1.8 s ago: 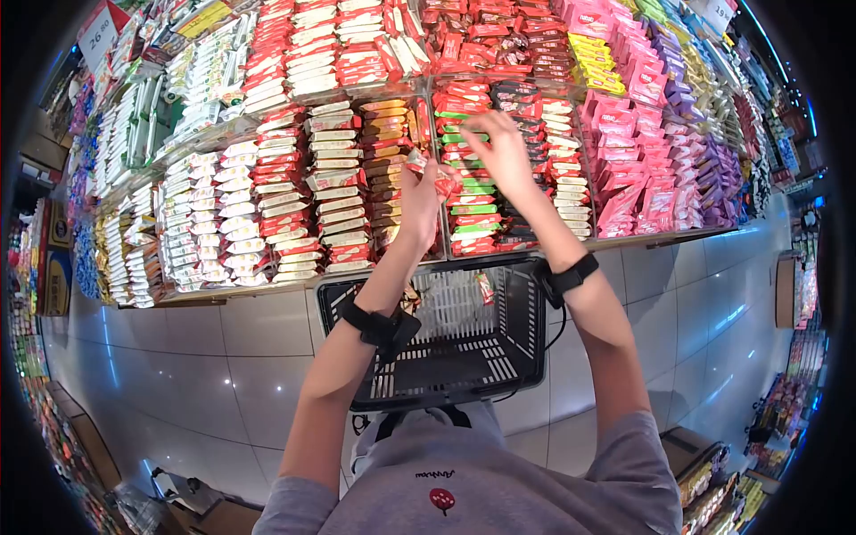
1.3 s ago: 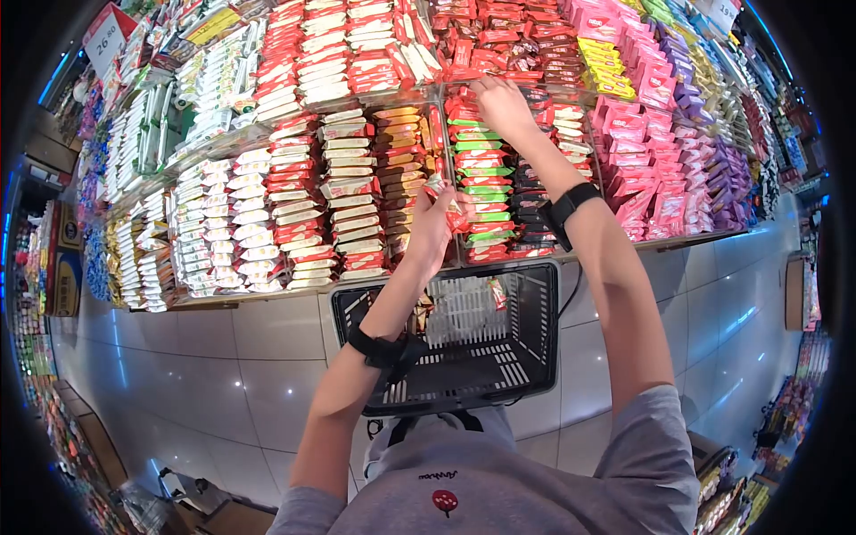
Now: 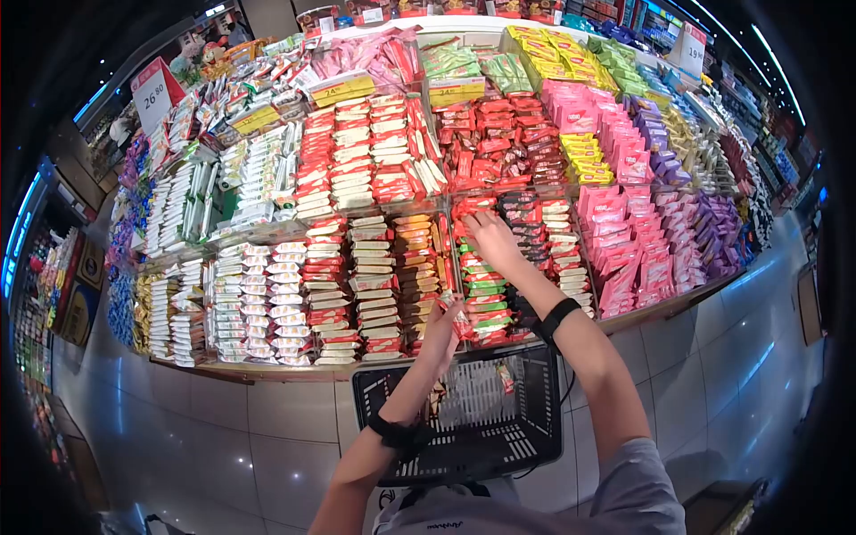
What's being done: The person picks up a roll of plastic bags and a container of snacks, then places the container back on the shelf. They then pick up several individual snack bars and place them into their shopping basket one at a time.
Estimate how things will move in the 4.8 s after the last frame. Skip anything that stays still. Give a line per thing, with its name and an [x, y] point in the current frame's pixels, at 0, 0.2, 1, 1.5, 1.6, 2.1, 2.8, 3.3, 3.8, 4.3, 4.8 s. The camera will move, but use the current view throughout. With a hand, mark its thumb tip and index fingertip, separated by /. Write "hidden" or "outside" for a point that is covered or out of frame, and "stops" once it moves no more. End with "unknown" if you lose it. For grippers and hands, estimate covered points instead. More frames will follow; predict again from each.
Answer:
red and white snack bar: [455, 314] [458, 316] [510, 380] [509, 396] [506, 396] [497, 405] [504, 384] [511, 365] [509, 374] stops
left hand: [458, 302]/[460, 299] [460, 302]/[464, 297] [498, 372]/[510, 375] [506, 386]/[508, 394] [506, 385]/[507, 396] [479, 396]/[478, 403] [493, 388]/[491, 386] [504, 375]/[504, 373] [480, 337]/[480, 318] [476, 338]/[470, 313] [468, 317]/[466, 307]
right hand: [471, 237]/[468, 219] [475, 235]/[472, 216] [506, 390]/[515, 377] [498, 410]/[499, 398] [496, 409]/[495, 399] [497, 395]/[501, 390] [507, 385]/[514, 378] [507, 377]/[510, 370] [512, 329]/[514, 317] [512, 326]/[513, 316] [512, 309]/[518, 305]

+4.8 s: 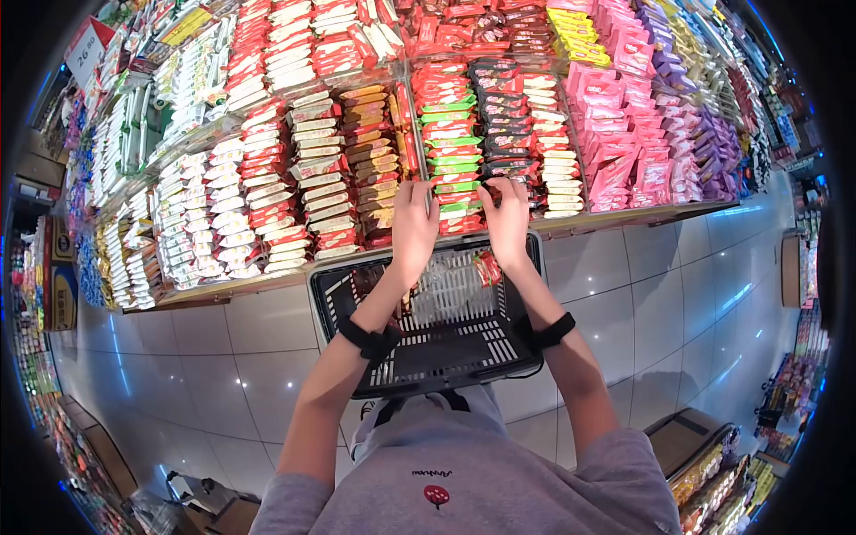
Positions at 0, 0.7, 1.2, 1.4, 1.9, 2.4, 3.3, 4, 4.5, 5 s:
green and red snack bar: [456, 207] [457, 223] [425, 249] [430, 249] [431, 254] [440, 253] [443, 266] [436, 270] [440, 274] [455, 304]
green and red snack bar: hidden hidden [454, 201] [456, 202] [472, 245] [463, 261] [475, 260] [470, 272] [456, 283] [464, 303]
left hand: [433, 200]/[429, 187] [463, 231]/[454, 209] [426, 253]/[420, 242] [431, 256]/[425, 247] [437, 255]/[434, 242] [442, 259]/[447, 248] [432, 261]/[439, 251] [419, 261]/[428, 251] [425, 262]/[438, 261] [451, 287]/[459, 285]
right hand: [487, 191]/[494, 186] [483, 214]/[490, 213] [469, 207]/[471, 186] [470, 208]/[474, 188] [490, 235]/[470, 240] [469, 265]/[469, 257] [478, 269]/[482, 256] [485, 269]/[473, 280] [463, 295]/[476, 286] [462, 324]/[470, 298]

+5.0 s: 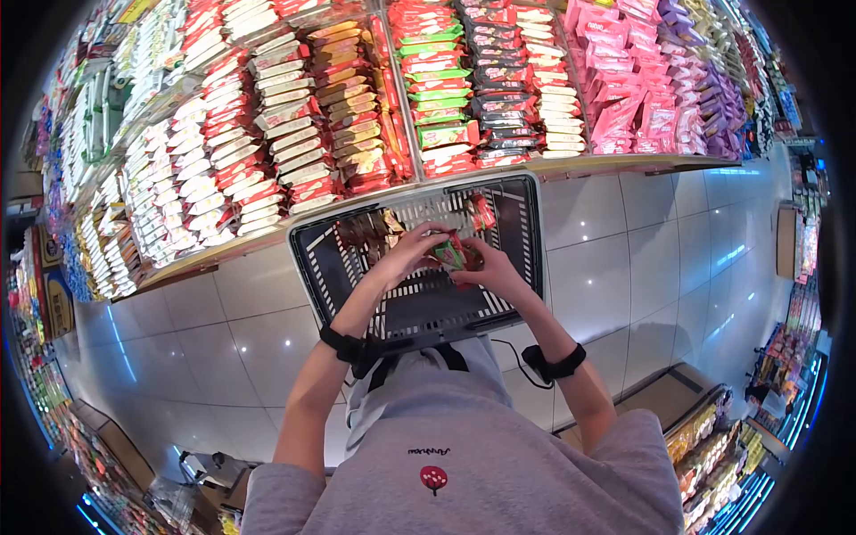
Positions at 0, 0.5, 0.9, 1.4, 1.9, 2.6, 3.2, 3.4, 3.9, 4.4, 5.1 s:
green and red snack bar: [447, 253] [476, 247] [478, 244] hidden hidden hidden hidden hidden hidden hidden hidden
green and red snack bar: [456, 251] [482, 246] [485, 243] hidden hidden hidden hidden hidden hidden hidden hidden
green and red snack bar: [447, 135] [447, 135] [447, 135] [447, 135] [447, 131] [499, 164] [499, 166] [492, 175] [475, 243] [476, 236] hidden
left hand: [442, 234]/[450, 232] [473, 251]/[467, 248] [482, 245]/[478, 248] [441, 168]/[440, 159] [434, 139]/[431, 120] [429, 150]/[428, 137] [434, 159]/[432, 145] [446, 172]/[440, 164] [462, 250]/[456, 245] [457, 240]/[452, 237] [446, 160]/[443, 152]
right hand: [455, 276]/[463, 246] [470, 249]/[493, 244] [480, 250]/[493, 248] [467, 156]/[470, 150] [461, 137]/[463, 124] [514, 157]/[503, 175] [507, 170]/[498, 172] [495, 185]/[490, 184] [476, 243]/[478, 248] [484, 232]/[485, 234] [482, 196]/[476, 200]

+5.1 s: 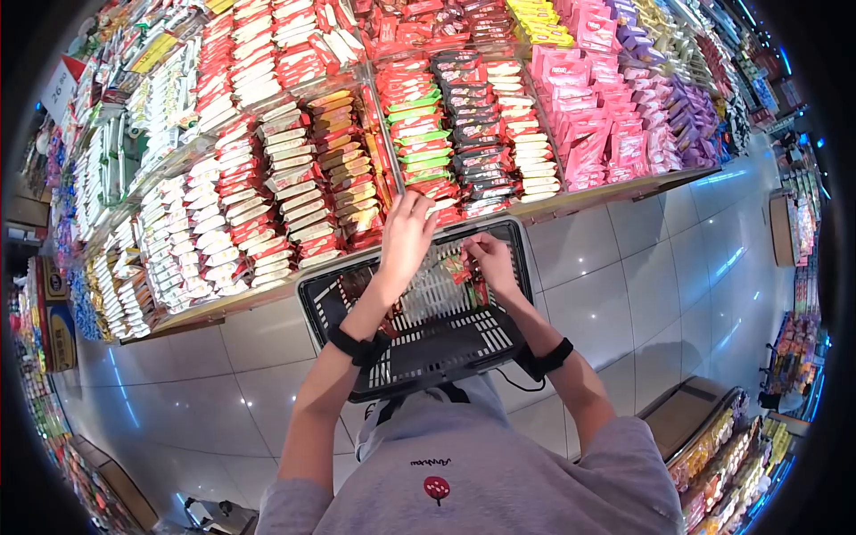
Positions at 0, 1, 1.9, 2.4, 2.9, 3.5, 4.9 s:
left hand: [433, 214]/[430, 207] [415, 170]/[410, 146] [428, 201]/[424, 186] [425, 188]/[426, 182] [482, 176]/[479, 173] [487, 169]/[485, 166] [499, 133]/[500, 123]
right hand: [469, 243]/[464, 248] [475, 243]/[470, 248] [461, 244]/[460, 247] [479, 228]/[478, 231] [520, 143]/[523, 135] [519, 127]/[518, 125] [534, 130]/[535, 119]

